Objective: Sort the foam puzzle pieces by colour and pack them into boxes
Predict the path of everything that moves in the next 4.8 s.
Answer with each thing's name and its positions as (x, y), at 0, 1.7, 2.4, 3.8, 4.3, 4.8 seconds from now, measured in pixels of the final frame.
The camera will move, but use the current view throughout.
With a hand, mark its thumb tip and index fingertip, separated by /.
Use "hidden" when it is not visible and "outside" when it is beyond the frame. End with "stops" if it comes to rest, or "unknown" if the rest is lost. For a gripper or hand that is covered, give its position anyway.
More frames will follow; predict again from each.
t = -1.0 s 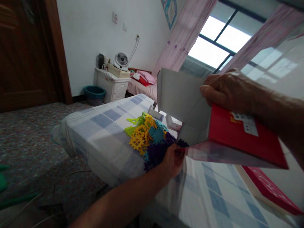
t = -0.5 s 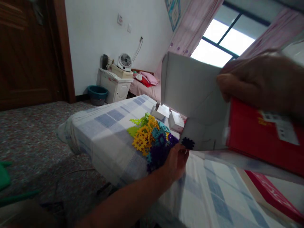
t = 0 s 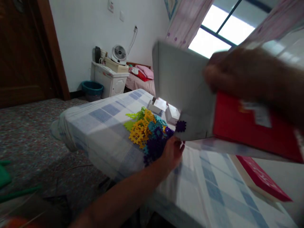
red shoebox with hinged lid: hidden hidden (226, 154) (218, 147) stops
magenta box lid: (263, 179) (263, 179) (263, 179) (263, 179) (272, 177) (284, 176)
left hand: (180, 141)/(178, 142) (185, 180)/(191, 170) (200, 192)/(205, 189) (194, 187)/(203, 186) (193, 188)/(201, 186) (191, 187)/(200, 185)

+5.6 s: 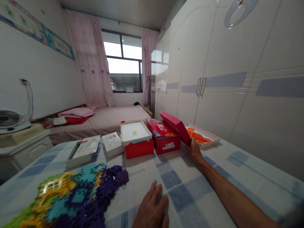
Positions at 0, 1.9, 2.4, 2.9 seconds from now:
heap of orange puzzle pieces: (198, 136) hidden outside (124, 197)
left hand: (158, 216)/(166, 200) outside/(178, 206) (158, 225)/(155, 203) outside/(124, 214)

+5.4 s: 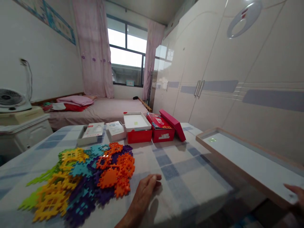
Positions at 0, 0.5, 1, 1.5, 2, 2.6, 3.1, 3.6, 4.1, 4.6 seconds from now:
shallow cardboard tray: hidden (207, 140) (193, 133) stops
heap of orange puzzle pieces: (116, 170) (116, 170) (116, 170) (116, 170) (114, 167) (123, 166) (129, 172) stops
pile of multicoloured puzzle pieces: (74, 181) (74, 181) (74, 181) (74, 181) (79, 183) (91, 178) (101, 175) (99, 178) (100, 177) (105, 177)
left hand: (157, 174)/(161, 177) (159, 178)/(161, 182) (158, 184)/(163, 183) (71, 175)/(70, 162) (81, 167)/(71, 158) (117, 157)/(119, 149) (113, 148)/(117, 142) (77, 150)/(73, 148) (104, 147)/(102, 141) (129, 145)/(130, 137)

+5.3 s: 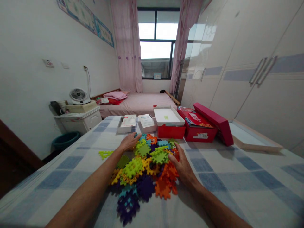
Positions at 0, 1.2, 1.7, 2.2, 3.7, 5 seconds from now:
heap of orange puzzle pieces: (167, 176) (170, 174) (170, 174) (171, 183) (177, 175) (177, 175)
green puzzle piece: hidden hidden hidden hidden (197, 163) (190, 162)
left hand: (142, 136)/(140, 135) (93, 150)/(88, 146) unknown
right hand: (171, 154)/(174, 142) (200, 177)/(194, 162) (126, 199)/(121, 189) (158, 169)/(155, 157) (193, 153)/(189, 153) (185, 158)/(179, 151)

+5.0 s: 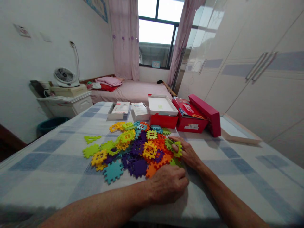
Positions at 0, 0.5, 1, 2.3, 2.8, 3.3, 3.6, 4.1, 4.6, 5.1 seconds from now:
green puzzle piece: (177, 149) (176, 142) (218, 148) (222, 152) stops
green puzzle piece: (176, 163) (176, 163) (176, 163) (193, 162) (205, 154) (216, 148) stops
green puzzle piece: hidden (167, 133) (167, 133) (167, 133) (167, 133) (167, 131) (163, 125) (149, 135) (182, 130) (193, 137)
left hand: (184, 186)/(181, 185) (157, 145)/(156, 144) (157, 144)/(154, 147) (156, 143)/(155, 145) (155, 143)/(154, 146) (154, 141)/(155, 142) (146, 131)/(149, 130) (128, 119)/(130, 117) (86, 127)/(85, 126) (99, 127)/(101, 126)
right hand: (173, 146)/(168, 139) (176, 141)/(172, 136) (220, 146)/(219, 144) (190, 164)/(190, 152) (192, 139)/(192, 134) (166, 133)/(168, 128) (162, 129)/(164, 122) (151, 140)/(150, 131) (182, 134)/(184, 127) (184, 136)/(181, 131)

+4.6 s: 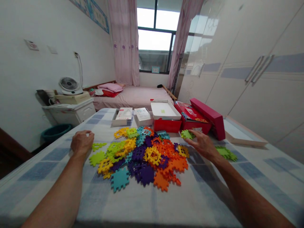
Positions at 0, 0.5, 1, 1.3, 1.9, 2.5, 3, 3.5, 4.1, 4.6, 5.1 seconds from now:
green puzzle piece: (187, 134) (198, 141) (209, 147) (209, 147) (209, 147) (209, 147) hidden hidden hidden hidden hidden
green puzzle piece: hidden hidden (164, 139) (164, 139) (164, 139) (159, 137) (208, 145) stops
left hand: (92, 134)/(91, 133) (105, 133)/(105, 132) (105, 134)/(106, 134) stops
right hand: (187, 139)/(188, 131) (189, 140)/(185, 135) (169, 138)/(164, 136) (167, 139)/(168, 137) (167, 141)/(166, 142) (162, 138)/(159, 140) (209, 143)/(208, 145) (204, 146)/(212, 139) (168, 137)/(165, 130) (134, 139)/(127, 130) (134, 128)/(132, 128)

